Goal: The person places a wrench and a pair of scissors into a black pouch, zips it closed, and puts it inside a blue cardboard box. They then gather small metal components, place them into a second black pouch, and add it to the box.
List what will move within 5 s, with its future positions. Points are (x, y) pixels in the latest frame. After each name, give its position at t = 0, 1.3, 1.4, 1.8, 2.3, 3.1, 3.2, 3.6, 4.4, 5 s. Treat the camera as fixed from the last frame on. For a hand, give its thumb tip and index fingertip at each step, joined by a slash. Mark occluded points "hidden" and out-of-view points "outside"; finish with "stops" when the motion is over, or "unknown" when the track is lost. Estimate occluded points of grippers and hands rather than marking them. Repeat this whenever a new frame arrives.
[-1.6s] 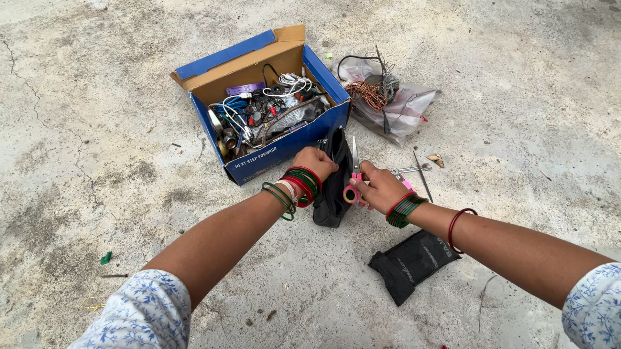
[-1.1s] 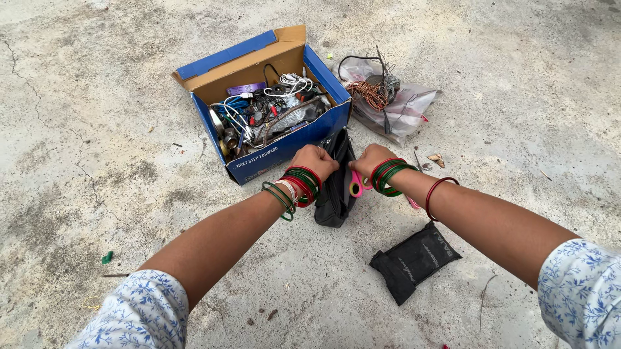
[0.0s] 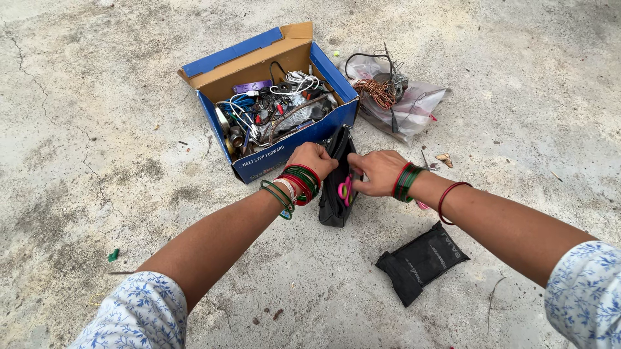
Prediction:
black zippered pouch: (337, 182) (335, 177) (338, 180) (346, 179) (340, 181) (337, 177) (336, 176) (336, 160) stops
pink and turquoise nail clipper: (422, 204) (380, 156) (359, 154) (366, 152) (354, 159) (327, 175) stops
small silver wrench: (433, 167) (433, 167) (433, 167) (433, 167) (433, 167) (433, 167) (433, 167) (433, 167) (418, 156) (399, 157)
left hand: (335, 163)/(326, 168) (319, 166)/(323, 158) (327, 181)/(335, 166) (348, 186)/(335, 176) (332, 180)/(325, 182) (324, 172)/(314, 176) (327, 164)/(317, 166) (392, 152)/(392, 153) (400, 164)/(395, 154) (398, 172)/(389, 175)
right hand: (357, 183)/(361, 172) (385, 155)/(378, 158) (368, 153)/(362, 154) (376, 148)/(374, 150) (359, 156)/(358, 158) (352, 168)/(345, 172) (362, 159)/(355, 162) (435, 139)/(428, 140) (424, 175)/(430, 176) (414, 176)/(414, 173)

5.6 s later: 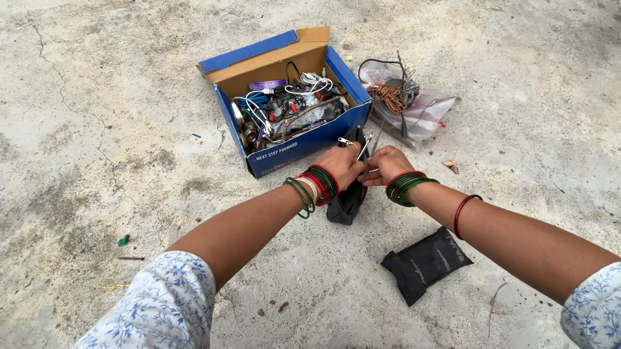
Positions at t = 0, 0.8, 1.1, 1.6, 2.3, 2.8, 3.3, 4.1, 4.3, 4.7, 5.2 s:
black zippered pouch: (349, 184) (349, 183) (351, 182) (353, 181) (346, 176) (344, 174) (338, 172) (340, 178) stops
small silver wrench: (364, 148) (357, 153) (354, 156) hidden hidden hidden hidden hidden hidden hidden hidden
thin metal file: (373, 155) (352, 170) (350, 178) hidden hidden hidden hidden hidden hidden hidden hidden
left hand: (361, 162)/(351, 163) (350, 162)/(340, 159) (344, 167)/(334, 168) (353, 191)/(346, 174) (345, 123)/(351, 121) (346, 126)/(355, 119) (342, 122)/(347, 120) (341, 132)/(353, 123) (336, 144)/(355, 127) (339, 141)/(352, 131) (340, 141)/(347, 130)
right hand: (372, 159)/(372, 158) (357, 164)/(352, 167) (357, 174)/(356, 173) (364, 173)/(359, 172) (364, 134)/(362, 124) (363, 122)/(364, 121) (357, 146)/(359, 145) (360, 152)/(361, 155) (360, 139)/(360, 133) (357, 136)/(357, 137) (359, 165)/(361, 162)

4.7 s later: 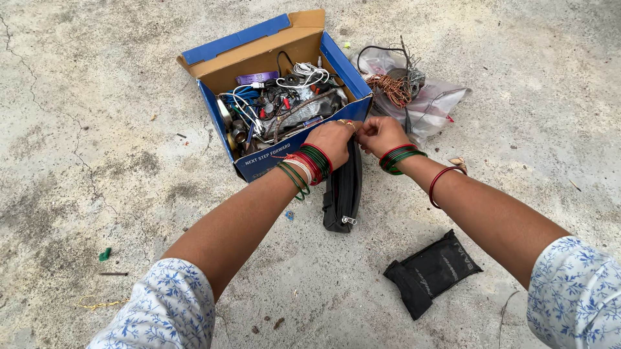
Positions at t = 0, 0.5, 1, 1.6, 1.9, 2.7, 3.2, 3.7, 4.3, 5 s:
black zippered pouch: (343, 185) (342, 192) (342, 213) (342, 208) (344, 207) (344, 207) (346, 208) (351, 217) (330, 230) (213, 52)
left hand: (342, 144)/(356, 133) (343, 144)/(350, 132) (335, 147)/(346, 135) (333, 138)/(340, 133) (336, 157)/(337, 150) (336, 168)/(351, 151) (324, 210)/(338, 193) (320, 224)/(336, 210) (345, 215)/(320, 168) (250, 79)/(258, 76)
right hand: (360, 137)/(360, 138) (364, 169)/(365, 166) (360, 231)/(362, 227) (358, 202)/(361, 199) (360, 151)/(346, 142) (364, 151)/(360, 148) (369, 149)/(363, 151) (375, 153)/(368, 151) (361, 176)/(359, 172) (326, 40)/(330, 41)

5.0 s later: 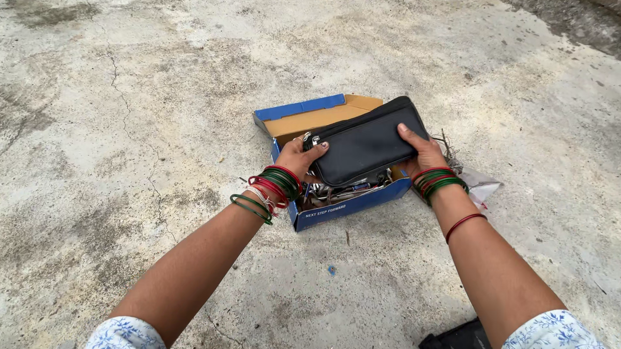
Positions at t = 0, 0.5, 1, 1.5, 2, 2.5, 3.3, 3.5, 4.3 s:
black zippered pouch: (367, 142) (346, 150) (353, 148) (353, 161) (361, 167) (358, 172) (372, 184) stops
left hand: (328, 145)/(330, 141) (331, 156)/(298, 146) (308, 162)/(313, 150) (307, 191)/(322, 173) (337, 168)/(338, 158) (356, 178)/(353, 153) (379, 181)/(366, 147) (416, 201)/(408, 163) (449, 348)/(447, 339)
right hand: (402, 126)/(398, 124) (383, 136)/(385, 137) (378, 140)/(375, 139) (376, 144)/(375, 130) (378, 153)/(379, 142) (361, 163)/(359, 150) (384, 177)/(383, 160) (420, 192)/(421, 170) (477, 337)/(474, 326)

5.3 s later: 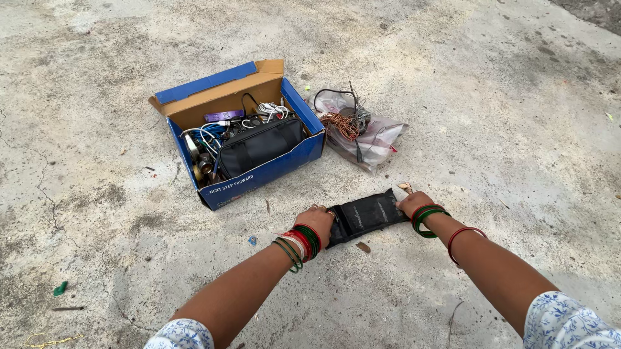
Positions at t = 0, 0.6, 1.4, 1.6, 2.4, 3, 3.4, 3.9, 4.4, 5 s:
flat black tool pouch with lettering: (367, 215) (360, 182) (377, 180) (372, 194) (389, 171) (437, 184) (413, 227) stops
clear plastic sleeve: hidden (338, 217) (345, 224) (348, 226) (364, 207) (338, 208) stops
silver tubular socket spanner: hidden hidden hidden hidden (332, 192) (348, 168) stops
left hand: (322, 236)/(325, 221) (323, 229)/(316, 227) (317, 231)/(306, 227) (317, 229)/(310, 224) (325, 220)/(318, 194) (323, 228)/(308, 225) (330, 200)/(315, 174) (353, 179)/(338, 174) (349, 169)/(350, 174) (329, 172)/(325, 174)
right hand: (398, 204)/(402, 207) (378, 174)/(389, 168) (407, 165)/(414, 160) (404, 159)/(410, 154) (419, 150)/(427, 145) (481, 158)/(491, 165) (426, 169)/(426, 176) (401, 109)/(376, 112) (349, 176)/(351, 176) (350, 193)/(367, 193)

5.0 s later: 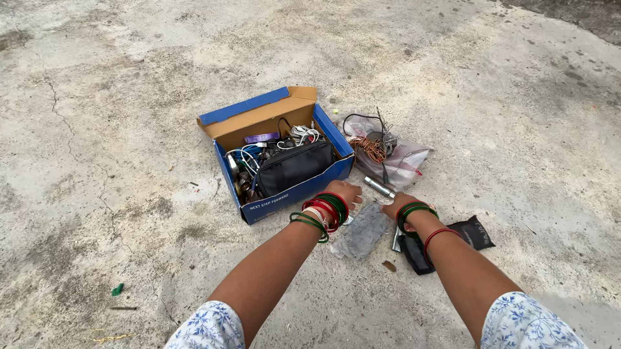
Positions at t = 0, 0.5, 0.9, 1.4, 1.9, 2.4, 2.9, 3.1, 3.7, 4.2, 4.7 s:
clear plastic sleeve: (362, 231) (332, 240) (328, 235) (330, 229) (332, 208) (329, 204) (331, 204) (331, 204) (337, 207) (340, 211) (335, 216)
silver tubular socket spanner: (379, 187) (379, 187) (375, 188) (374, 192) (368, 179) (358, 189) (349, 176) (351, 182) (346, 194) hidden hidden
left hand: (361, 191)/(356, 193) (346, 236)/(345, 201) (315, 247)/(349, 213) (323, 239)/(335, 217) (338, 224)/(333, 189) (331, 220)/(332, 188) (327, 221)/(332, 193) (326, 222)/(331, 194) (326, 219)/(335, 209) (333, 210)/(337, 206) (334, 211)/(337, 205)
right hand: (380, 212)/(397, 212) (364, 197)/(359, 185) (390, 197)/(389, 185) (379, 203)/(387, 194) (392, 167)/(388, 165) (378, 178)/(375, 174) (370, 169)/(368, 163) (368, 174)/(366, 170) (357, 197)/(353, 190) (352, 203)/(345, 198) (343, 204)/(347, 204)

